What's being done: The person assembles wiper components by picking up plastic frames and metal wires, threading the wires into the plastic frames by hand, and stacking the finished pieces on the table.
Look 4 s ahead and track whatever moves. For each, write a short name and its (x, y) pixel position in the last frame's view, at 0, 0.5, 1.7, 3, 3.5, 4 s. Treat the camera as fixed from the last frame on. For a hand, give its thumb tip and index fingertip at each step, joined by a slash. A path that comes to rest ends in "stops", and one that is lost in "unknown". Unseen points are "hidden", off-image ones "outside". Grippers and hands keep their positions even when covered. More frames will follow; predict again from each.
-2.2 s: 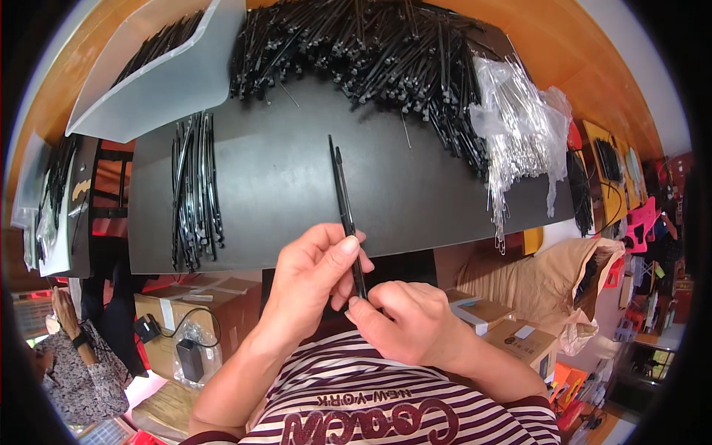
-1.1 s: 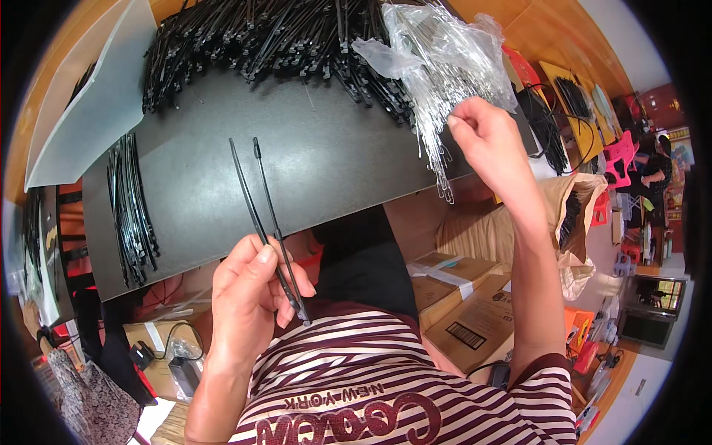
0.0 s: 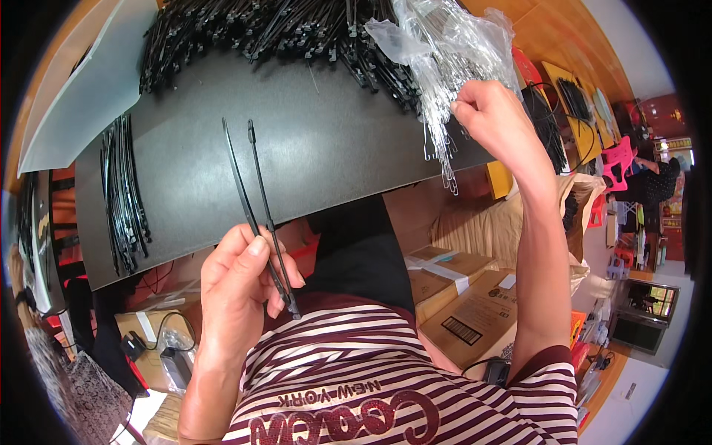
left hand: (254, 235)/(274, 247) (256, 236)/(277, 249) (256, 246)/(272, 255) (257, 249)/(272, 258) (261, 250)/(275, 260) (264, 251)/(278, 261)
right hand: (466, 108)/(469, 110) (465, 105)/(470, 108) (473, 95)/(484, 109) (477, 121)/(481, 134) (469, 119)/(473, 128) (461, 120)/(468, 129)

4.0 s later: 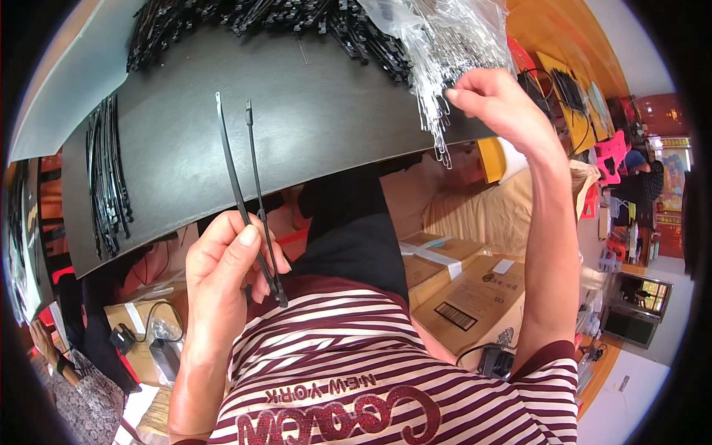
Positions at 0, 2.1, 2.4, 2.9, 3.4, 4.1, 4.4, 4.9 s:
black hinged plastic frame: (247, 200) (199, 216) (199, 215) (193, 229) (201, 222) (216, 211) (198, 216) (228, 203)
thin hooked metal wire: hidden (257, 186) (253, 202) (252, 209) (258, 207) (261, 197) (266, 186) (271, 171)
left hand: (249, 223)/(264, 236) (203, 230)/(218, 232) (210, 249)/(226, 239) (204, 277)/(222, 255) (201, 256)/(228, 243) (228, 264)/(237, 253) (207, 244)/(236, 239) (233, 231)/(246, 229)
right hand: (458, 96)/(464, 106) (267, 239)/(262, 232) (266, 250)/(259, 236) (263, 250)/(260, 239) (269, 247)/(268, 240) (266, 236)/(271, 227) (273, 232)/(275, 221) (262, 198)/(263, 211)

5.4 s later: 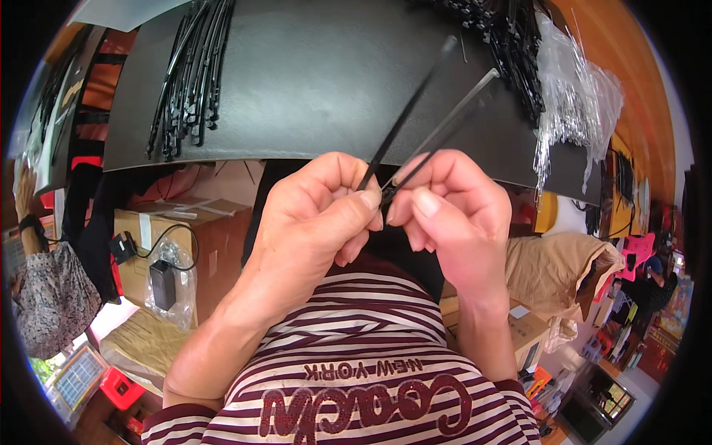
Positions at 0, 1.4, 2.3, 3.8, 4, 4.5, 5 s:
black hinged plastic frame: (380, 156) (393, 164) (146, 59) hidden hidden hidden hidden
thin hooked metal wire: (421, 150) (447, 164) (147, 58) hidden hidden hidden hidden
black hinged plastic frame: hidden hidden hidden (381, 133) (371, 149) (368, 182) (368, 184)
left hand: (372, 189)/(373, 191) (375, 209)/(377, 212) (153, 94)/(150, 105) (381, 155)/(386, 169) (374, 156)/(365, 184) (358, 173)/(367, 195) (356, 175)/(365, 195)
right hand: (419, 184)/(406, 186) (412, 195)/(415, 199) (438, 114)/(434, 115) (384, 233)/(384, 225) (390, 224)/(386, 226) (572, 171)/(568, 170) (561, 150)/(561, 163)

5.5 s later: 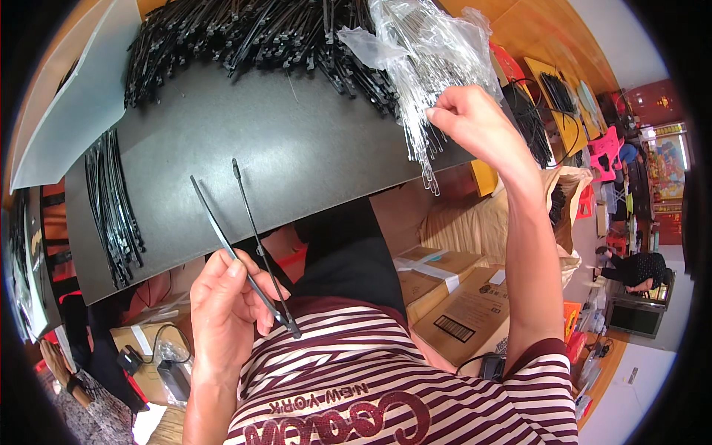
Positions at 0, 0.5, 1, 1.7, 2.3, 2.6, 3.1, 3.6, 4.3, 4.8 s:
black hinged plastic frame: (246, 258) (251, 253) (245, 249) (235, 246) (220, 256) (219, 262) (213, 270) (199, 283) (237, 256) (234, 244)
thin hooked metal wire: hidden hidden (445, 68) (449, 152) (272, 228) (279, 244) (273, 251) (265, 256) (259, 231) (276, 228)
left hand: (233, 258)/(251, 267) (242, 258)/(258, 268) (243, 255)/(257, 267) (235, 256)/(252, 262) (225, 265)/(243, 272) (223, 278)/(242, 284) (221, 298)/(241, 295) (217, 321)/(240, 311) (254, 289)/(257, 290) (252, 297)/(248, 286)
right hand: (443, 112)/(449, 117) (458, 109)/(463, 121) (460, 97)/(462, 106) (460, 207)/(460, 207) (281, 270)/(278, 264) (283, 279)/(284, 271) (278, 284)/(281, 278) (269, 284)/(275, 279) (269, 266)/(261, 263) (273, 254)/(269, 255)

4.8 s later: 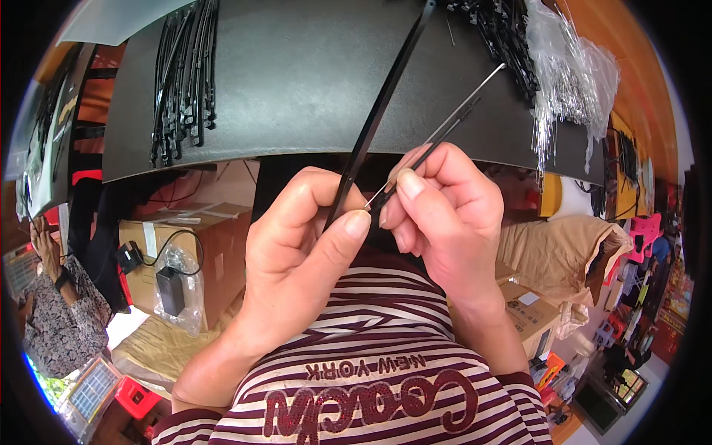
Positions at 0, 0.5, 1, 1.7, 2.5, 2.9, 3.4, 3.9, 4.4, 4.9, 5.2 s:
black hinged plastic frame: (360, 150) (393, 160) (379, 161) (379, 162) (156, 88) hidden hidden hidden hidden hidden hidden
thin hooked metal wire: (421, 152) (417, 160) (415, 161) (428, 166) (157, 87) hidden hidden hidden hidden hidden hidden
black hinged plastic frame: hidden hidden hidden hidden hidden hidden hidden (494, 67) (415, 152) (393, 163) (382, 165)
left hand: (362, 220)/(357, 206) (358, 220)/(354, 205) (359, 213)/(354, 203) (361, 207)/(363, 203) (146, 128)/(147, 102) unknown
right hand: (404, 179)/(396, 180) (404, 186)/(392, 165) (398, 179)/(391, 168) (391, 189)/(394, 182) (393, 175)/(398, 163) (483, 106)/(490, 102) (507, 64)/(521, 75) (497, 99)/(503, 121) (432, 250)/(435, 276) (407, 249)/(398, 270) (524, 200)/(517, 202)

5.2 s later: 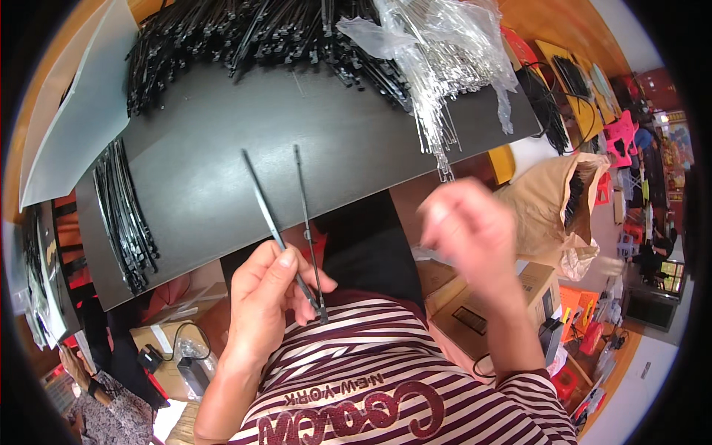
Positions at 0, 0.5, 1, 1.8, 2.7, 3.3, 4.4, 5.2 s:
black hinged plastic frame: (285, 239) (281, 235) (273, 241) (245, 246) (212, 250) (198, 255) (237, 251) (272, 244)
thin hooked metal wire: hidden hidden (499, 159) (298, 225) (279, 231) (279, 230) (287, 227) (314, 259)
left hand: (290, 249)/(305, 265) (290, 257)/(300, 264) (280, 257)/(283, 263) (257, 267)/(269, 265) (241, 299)/(255, 277) (226, 296)/(245, 278) (263, 292)/(264, 285) (268, 303)/(271, 300)
right hand: (429, 212)/(426, 215) (462, 111)/(468, 118) (496, 166)/(496, 175) (304, 243)/(303, 248) (284, 248)/(288, 248) (282, 247)/(286, 247) (282, 263)/(286, 260) (347, 287)/(353, 275)

